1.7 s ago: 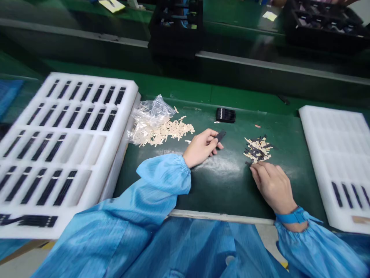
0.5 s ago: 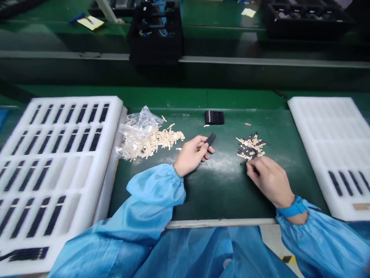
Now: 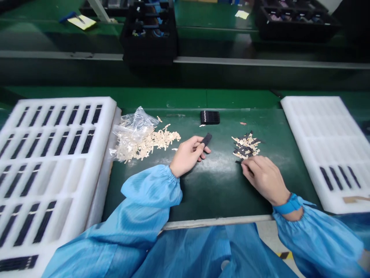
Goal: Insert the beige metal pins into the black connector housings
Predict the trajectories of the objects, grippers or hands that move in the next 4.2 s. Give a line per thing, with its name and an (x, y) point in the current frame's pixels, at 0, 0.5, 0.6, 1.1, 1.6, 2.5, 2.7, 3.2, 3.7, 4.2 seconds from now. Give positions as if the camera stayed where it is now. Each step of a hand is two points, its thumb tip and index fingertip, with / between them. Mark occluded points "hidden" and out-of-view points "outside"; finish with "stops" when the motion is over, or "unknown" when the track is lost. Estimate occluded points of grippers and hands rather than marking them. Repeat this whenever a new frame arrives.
black connector housing: (206, 141) (205, 138) (204, 138) (204, 140) (207, 139) (206, 141) (206, 140) (199, 138) (196, 140) (197, 142)
small beige and black pin strip: hidden hidden hidden hidden hidden (257, 143) (261, 149) (213, 144) (205, 150) (206, 146)
left hand: (206, 144)/(207, 144) (206, 141)/(206, 143) (207, 141)/(206, 143) (209, 142)/(205, 143) (207, 143)/(208, 145) (206, 144)/(207, 145) (206, 144)/(207, 145) (202, 141)/(203, 141) (204, 141)/(198, 146) (205, 143)/(204, 147)
right hand: (244, 165)/(243, 168) (252, 150)/(250, 154) (256, 149)/(255, 151) (261, 155)/(257, 154) (256, 155)/(250, 150) (260, 136)/(257, 139) (258, 137)/(256, 137) (214, 140)/(220, 142) (206, 144)/(208, 146) (206, 145)/(207, 146)

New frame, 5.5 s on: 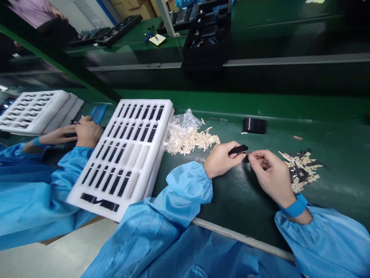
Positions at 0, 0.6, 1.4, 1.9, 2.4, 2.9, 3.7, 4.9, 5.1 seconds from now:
black connector housing: (238, 150) (212, 129) (246, 159) (248, 153) (251, 155) (252, 154) (252, 154) (250, 154) (249, 152)
small beige and black pin strip: (247, 157) (250, 151) (254, 158) (257, 154) (259, 155) (259, 155) (259, 155) hidden hidden
left hand: (245, 156)/(243, 154) (225, 128)/(222, 129) (247, 160)/(245, 152) (249, 154)/(248, 155) (254, 158)/(252, 155) (253, 158)/(252, 155) (253, 159)/(252, 155) (255, 160)/(249, 157) (256, 156)/(251, 152)
right hand: (250, 157)/(251, 157) (255, 151)/(254, 152) (255, 154)/(253, 167) (256, 156)/(258, 157) (255, 157)/(257, 158) (254, 158)/(256, 160) (255, 157)/(257, 159) (255, 157)/(261, 150) (271, 154)/(284, 142)

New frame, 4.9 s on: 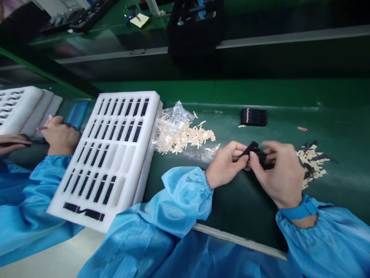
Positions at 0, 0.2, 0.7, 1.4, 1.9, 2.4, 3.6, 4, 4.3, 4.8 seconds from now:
black connector housing: (249, 151) (248, 148) (247, 150) (250, 153) (252, 152) (252, 153) (254, 158) (253, 158) (251, 157) (253, 160)
right hand: (254, 154)/(262, 146) (274, 151)/(289, 136) (263, 152)/(262, 147) (259, 154)/(260, 157) (258, 154)/(260, 157) (259, 152)/(262, 152) (263, 156)/(262, 158) (259, 158)/(261, 158) (276, 148)/(273, 151) (270, 150)/(271, 155)

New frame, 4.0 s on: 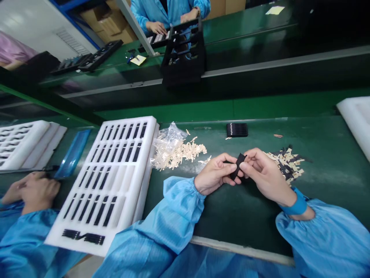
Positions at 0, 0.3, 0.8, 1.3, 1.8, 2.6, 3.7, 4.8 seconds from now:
black connector housing: (238, 165) (236, 164) (238, 166) (239, 167) (236, 166) (237, 168) (237, 168) (244, 134)
left hand: (238, 166)/(237, 163) (237, 165)/(237, 163) (239, 166)/(239, 165) (238, 167)/(239, 165) (238, 167)/(238, 165) (237, 167)/(236, 167) (237, 168)/(240, 168) (235, 154)/(239, 162)
right hand: (241, 164)/(244, 164) (252, 154)/(253, 157) (249, 157)/(252, 161) (248, 156)/(251, 161) (243, 161)/(236, 158) (245, 157)/(234, 163) (245, 163)/(233, 160) (241, 135)/(243, 133)

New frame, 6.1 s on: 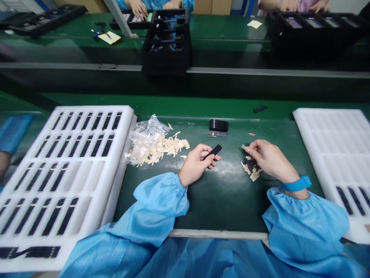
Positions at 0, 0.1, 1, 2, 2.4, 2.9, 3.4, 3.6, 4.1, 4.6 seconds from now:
black connector housing: (214, 151) (215, 152) (214, 151) (214, 151) (209, 150) (205, 150) (210, 155) (201, 145) (205, 153) (205, 151)
small beige and black pin strip: hidden hidden hidden (250, 147) (222, 155) (216, 155) (215, 158) (218, 153) stops
left hand: (216, 156)/(211, 153) (217, 156)/(212, 154) (215, 156)/(217, 153) (215, 156)/(217, 153) (220, 154)/(217, 151) (217, 153)/(210, 157) (214, 158)/(213, 160) (201, 150)/(201, 151) (214, 156)/(215, 153) (212, 156)/(210, 155)
right hand: (247, 149)/(251, 154) (250, 147)/(251, 153) (247, 149)/(246, 151) (252, 147)/(254, 149) (223, 151)/(225, 150) (215, 159)/(219, 160) (217, 159)/(216, 159) (219, 157)/(219, 157) (217, 158)/(217, 160) (220, 155)/(220, 154)

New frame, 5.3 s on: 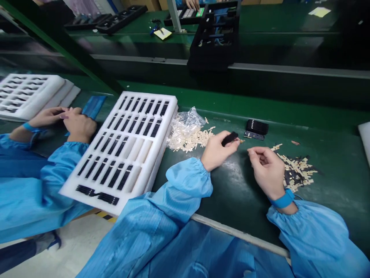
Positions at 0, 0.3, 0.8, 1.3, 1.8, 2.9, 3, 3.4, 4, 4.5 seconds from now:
black connector housing: (230, 139) (239, 148) (234, 143) (241, 151) (235, 144) (246, 161) (246, 162) (248, 164) (249, 155) (250, 155)
small beige and black pin strip: (248, 151) (247, 153) (252, 150) (247, 159) (258, 149) (254, 159) (254, 160) (254, 163) (258, 156) (258, 157)
left hand: (239, 141)/(236, 141) (244, 153)/(241, 153) (244, 149)/(241, 149) (245, 157)/(241, 156) (245, 149)/(241, 149) (246, 162)/(244, 155) (246, 163)/(245, 156) (247, 163)/(247, 157) (249, 161)/(252, 156) (251, 161)/(253, 156)
right hand: (251, 151)/(249, 152) (249, 152)/(246, 153) (256, 149)/(254, 148) (250, 156)/(247, 157) (265, 148)/(264, 148) (256, 159)/(255, 167) (257, 158)/(255, 166) (254, 160)/(255, 167) (253, 159)/(257, 159) (252, 159)/(255, 159)

